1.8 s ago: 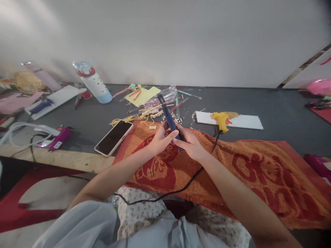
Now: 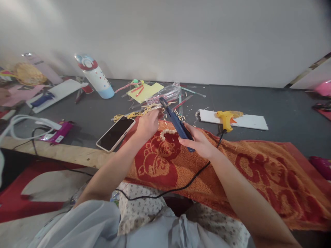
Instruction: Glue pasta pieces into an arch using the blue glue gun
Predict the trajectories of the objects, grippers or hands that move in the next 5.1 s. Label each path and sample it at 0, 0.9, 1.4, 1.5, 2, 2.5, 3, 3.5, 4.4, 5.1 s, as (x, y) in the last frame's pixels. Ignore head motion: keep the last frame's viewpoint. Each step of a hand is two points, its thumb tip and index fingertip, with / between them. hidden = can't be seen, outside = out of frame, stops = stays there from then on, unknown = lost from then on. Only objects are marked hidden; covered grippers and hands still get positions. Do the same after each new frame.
short thin pale stick: hidden hidden hidden hidden hidden hidden hidden (142, 104) (147, 110) (147, 110)
left hand: (154, 118)/(159, 119) (152, 117)/(159, 114) (151, 118)/(160, 113) (152, 118)/(160, 113) (150, 118)/(158, 114) (149, 109)/(152, 105) (158, 115)/(162, 115) (153, 105)/(153, 106) (160, 108)/(153, 114) (160, 110)/(153, 113)

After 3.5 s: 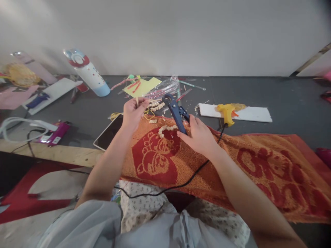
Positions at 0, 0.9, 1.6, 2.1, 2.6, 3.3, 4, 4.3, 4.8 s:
blue-handled cutting pliers: (176, 114) (168, 116) (168, 117) (169, 117) (175, 112) (185, 112) stops
short thin pale stick: (137, 101) (143, 107) (143, 107) (142, 106) (142, 104) hidden hidden hidden hidden
left hand: (149, 101)/(149, 102) (156, 104)/(149, 111) (156, 106)/(149, 110) (157, 106)/(151, 109) (156, 104)/(149, 109) (144, 125)/(145, 124) (148, 124)/(148, 121) stops
right hand: (178, 132)/(185, 117) (170, 139)/(172, 121) (172, 137)/(171, 122) (174, 134)/(172, 119) (180, 128)/(177, 122) (183, 120)/(187, 126) stops

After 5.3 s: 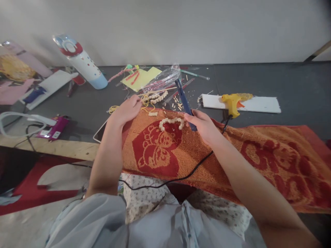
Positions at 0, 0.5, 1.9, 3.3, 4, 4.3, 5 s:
left hand: (141, 102)/(142, 105) (140, 106)/(142, 107) (147, 118)/(143, 122) (146, 118)/(143, 122) (145, 118)/(144, 120) (147, 118)/(145, 120) (148, 116)/(148, 117)

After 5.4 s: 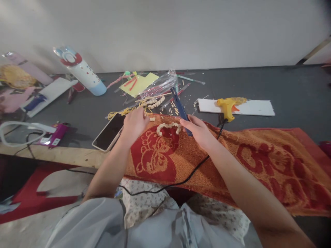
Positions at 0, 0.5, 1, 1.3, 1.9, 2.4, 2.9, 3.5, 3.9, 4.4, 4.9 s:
blue-handled cutting pliers: (180, 110) (177, 111) (176, 113) (175, 113) (171, 115) (166, 121) (165, 122) (168, 121) stops
left hand: (145, 117)/(145, 118) (145, 109)/(145, 110) (138, 119)/(137, 119) (133, 115)/(132, 115) (146, 104)/(144, 106) (148, 106)/(146, 108) (149, 107)/(147, 108) (150, 105)/(146, 108) (150, 105)/(135, 106) (149, 104)/(142, 105) (149, 109)/(148, 116)
right hand: (180, 120)/(183, 123) (178, 123)/(179, 124) (177, 124)/(179, 125) (176, 125)/(177, 126) (172, 129)/(171, 124) (167, 139)/(167, 124) (168, 140)/(167, 123) (171, 136)/(168, 122) (173, 135)/(167, 121) stops

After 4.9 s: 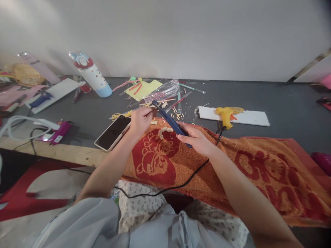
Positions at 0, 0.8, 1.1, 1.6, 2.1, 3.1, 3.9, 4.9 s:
blue-handled cutting pliers: (171, 123) (171, 122) (175, 115) (169, 116) (169, 117) (169, 116) (175, 115) (172, 121)
short thin pale stick: (154, 109) (154, 112) (169, 98) (168, 99) (169, 100) (169, 99) (170, 100) hidden
left hand: (153, 112)/(152, 119) (156, 113)/(156, 118) (163, 113)/(157, 117) (177, 128)/(177, 115) (176, 127)/(175, 117) (180, 128)/(175, 117) (173, 120)/(168, 124) (162, 110)/(159, 114)
right hand: (176, 136)/(170, 123) (175, 135)/(170, 124) (177, 129)/(173, 121) (173, 135)/(166, 123) (172, 135)/(166, 123) (174, 130)/(171, 121) (179, 126)/(178, 123) (179, 136)/(175, 125)

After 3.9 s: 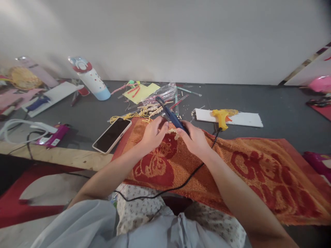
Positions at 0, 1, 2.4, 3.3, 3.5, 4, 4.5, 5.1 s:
blue-handled cutting pliers: (172, 117) (170, 123) stops
short thin pale stick: (167, 103) hidden hidden (151, 119) (150, 119) (151, 119) stops
left hand: (170, 122)/(166, 126) (160, 113)/(157, 117) (161, 115)/(157, 117) (160, 117)/(157, 125) (160, 118)/(158, 124) (162, 118)/(159, 124) (160, 120)/(160, 115) (162, 116)/(158, 121)
right hand: (176, 128)/(175, 125) (177, 138)/(173, 128) (183, 141)/(174, 125) (184, 141)/(175, 125) (186, 142)/(175, 125) (187, 141)/(177, 121) (186, 144)/(172, 128) (183, 141)/(175, 124)

